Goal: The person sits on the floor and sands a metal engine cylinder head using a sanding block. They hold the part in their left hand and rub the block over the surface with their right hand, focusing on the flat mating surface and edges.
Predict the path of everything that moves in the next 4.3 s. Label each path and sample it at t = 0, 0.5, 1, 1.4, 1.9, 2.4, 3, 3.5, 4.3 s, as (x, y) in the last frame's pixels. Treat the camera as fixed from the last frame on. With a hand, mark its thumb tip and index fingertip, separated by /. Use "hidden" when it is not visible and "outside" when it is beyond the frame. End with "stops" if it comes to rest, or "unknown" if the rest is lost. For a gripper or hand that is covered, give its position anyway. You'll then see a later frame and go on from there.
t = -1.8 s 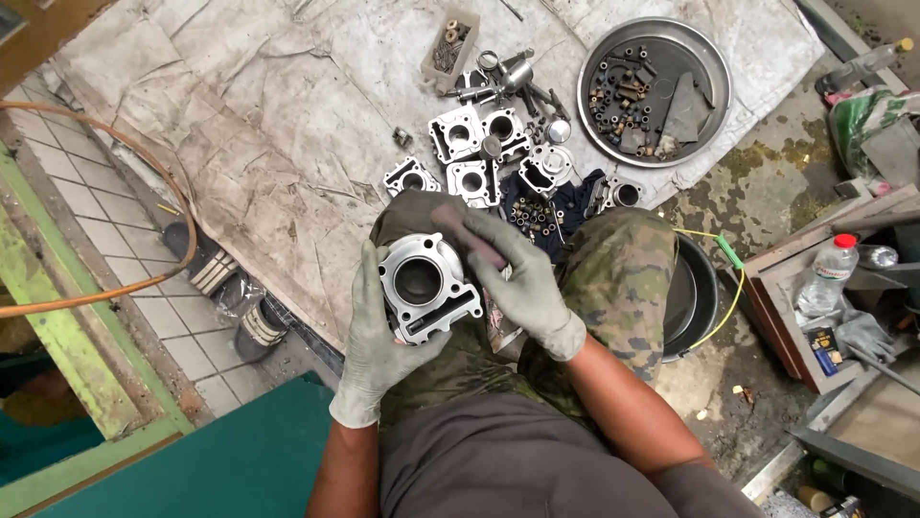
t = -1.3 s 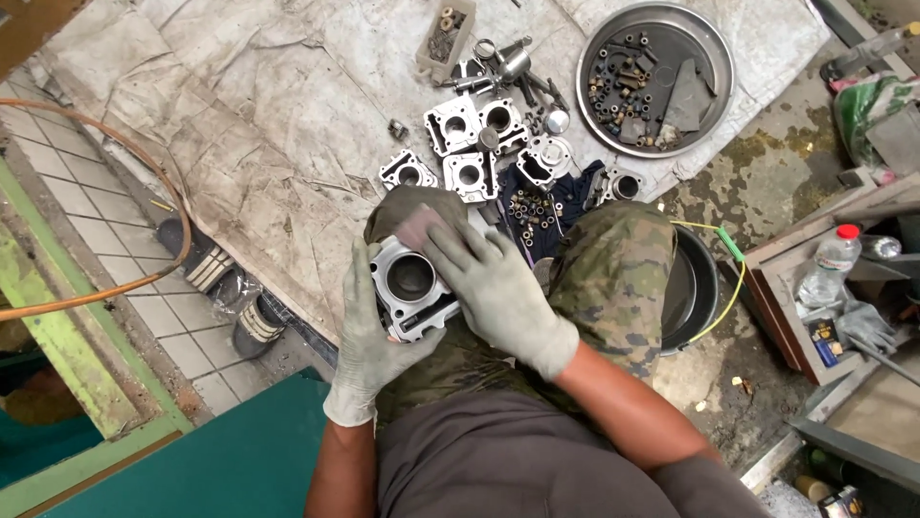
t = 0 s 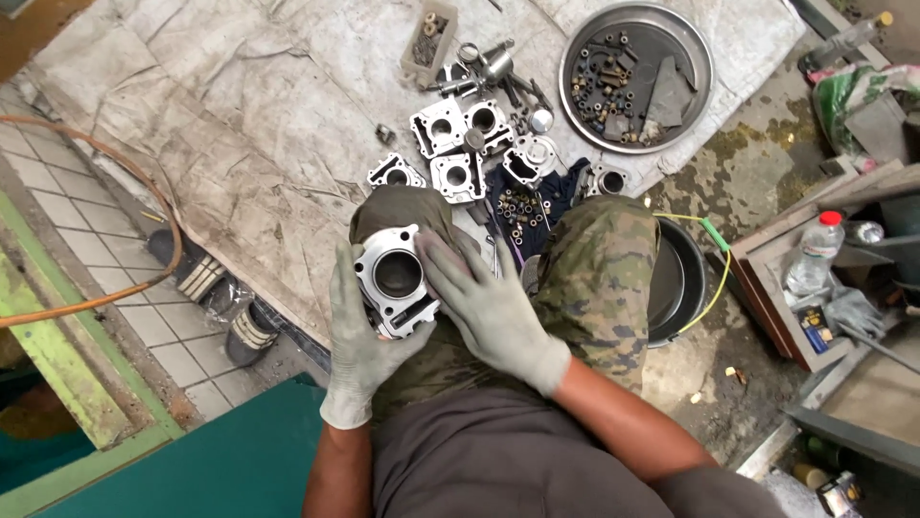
reddish-brown sanding block: (430, 256) (414, 240) (467, 243) (447, 258) (442, 245) (435, 240) (446, 247) (450, 250) (483, 229)
right hand: (438, 298)/(419, 253) (425, 284)/(407, 241) (463, 271)/(443, 241) (454, 290)/(438, 272) (444, 281)/(431, 260) (432, 262)/(420, 237) (453, 281)/(439, 262) (462, 280)/(451, 268) (505, 264)/(487, 225)

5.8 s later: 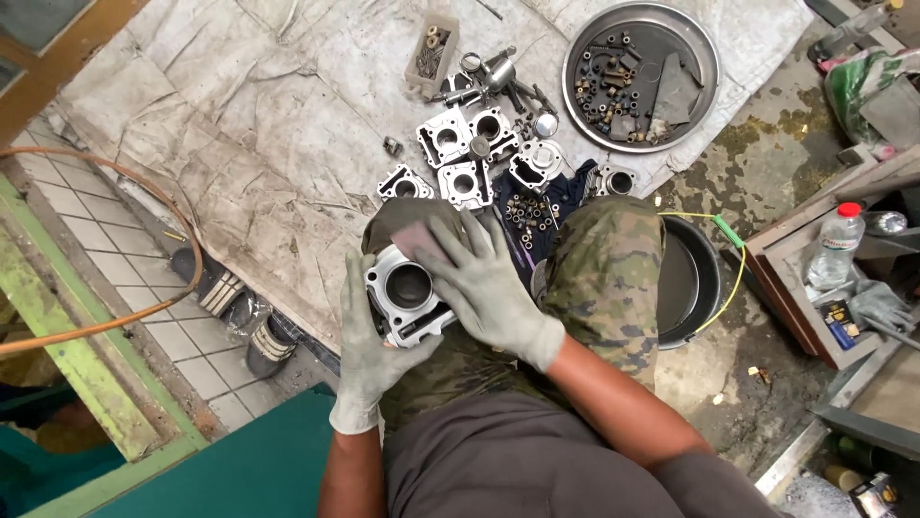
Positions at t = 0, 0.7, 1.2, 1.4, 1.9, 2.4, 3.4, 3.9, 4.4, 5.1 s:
reddish-brown sanding block: (418, 245) (447, 284) (423, 251) (443, 270) (454, 280) (448, 271) (448, 266) (471, 242) (431, 248) (437, 235)
right hand: (438, 284)/(413, 249) (423, 349)/(428, 270) (407, 316)/(416, 240) (419, 348)/(428, 262) (433, 357)/(439, 280) (425, 353)/(431, 268) (422, 339)/(432, 260) (496, 271)/(471, 236) (418, 314)/(423, 241) (453, 254)/(429, 234)

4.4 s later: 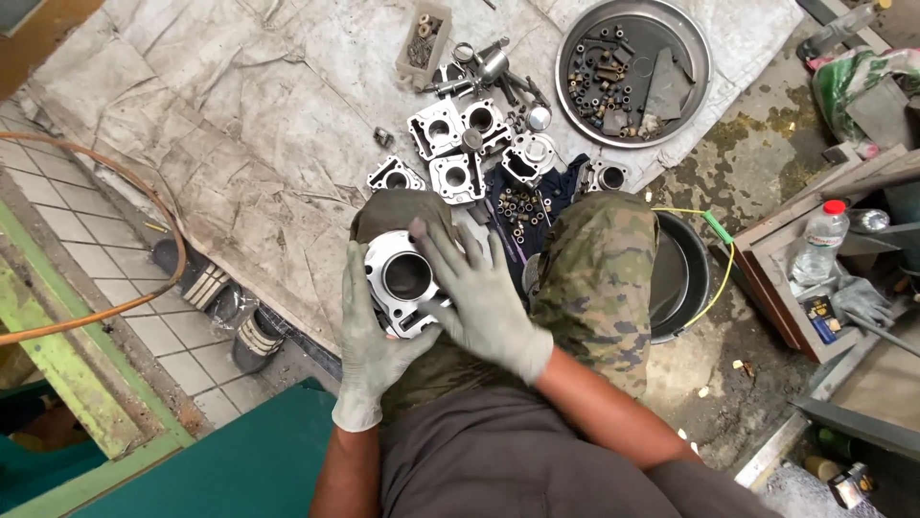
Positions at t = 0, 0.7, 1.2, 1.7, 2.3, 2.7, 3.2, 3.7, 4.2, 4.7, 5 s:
silver engine cylinder block: (408, 283) (423, 288) (426, 298) (426, 296) (430, 298) (431, 297) (428, 294) (424, 292) stops
reddish-brown sanding block: (428, 240) (434, 227) (422, 245) (412, 242) (392, 254) (393, 255) (389, 252) (423, 232) (447, 247) (457, 261) (434, 231)
left hand: (446, 324)/(355, 247) (448, 338)/(356, 243) (444, 343)/(361, 245) (450, 342)/(349, 241) (443, 344)/(334, 250) (449, 333)/(340, 240) (450, 340)/(340, 243) (446, 338)/(346, 247) (446, 333)/(351, 249) (450, 336)/(354, 246) (451, 332)/(358, 243)
right hand: (414, 308)/(420, 234) (451, 247)/(426, 226) (415, 260)/(419, 188) (409, 259)/(409, 164) (384, 273)/(382, 172) (384, 277)/(378, 171) (383, 273)/(389, 175) (415, 242)/(457, 166) (439, 256)/(481, 190) (448, 269)/(478, 209) (419, 243)/(443, 189)

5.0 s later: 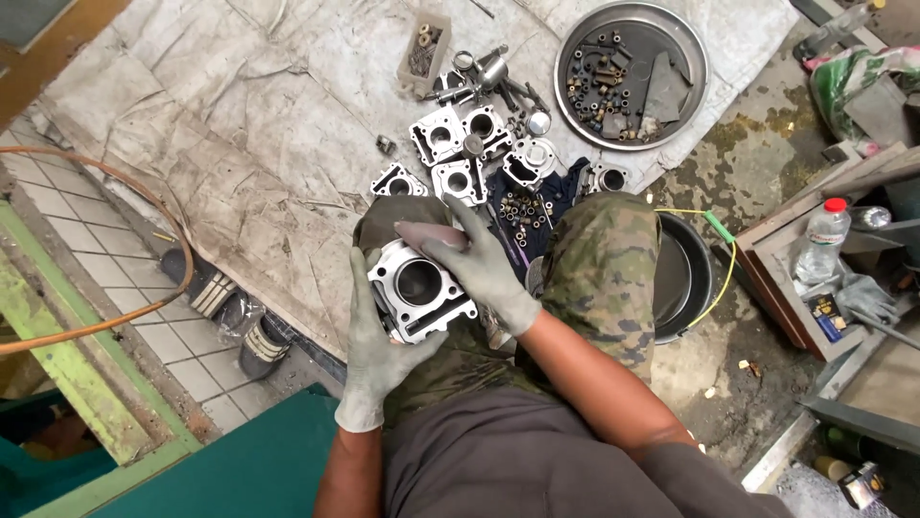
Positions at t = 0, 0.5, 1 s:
reddish-brown sanding block: (431, 236) (453, 267) (474, 289)
right hand: (416, 249)/(440, 195) (446, 257)/(445, 229) (467, 300)/(461, 278)

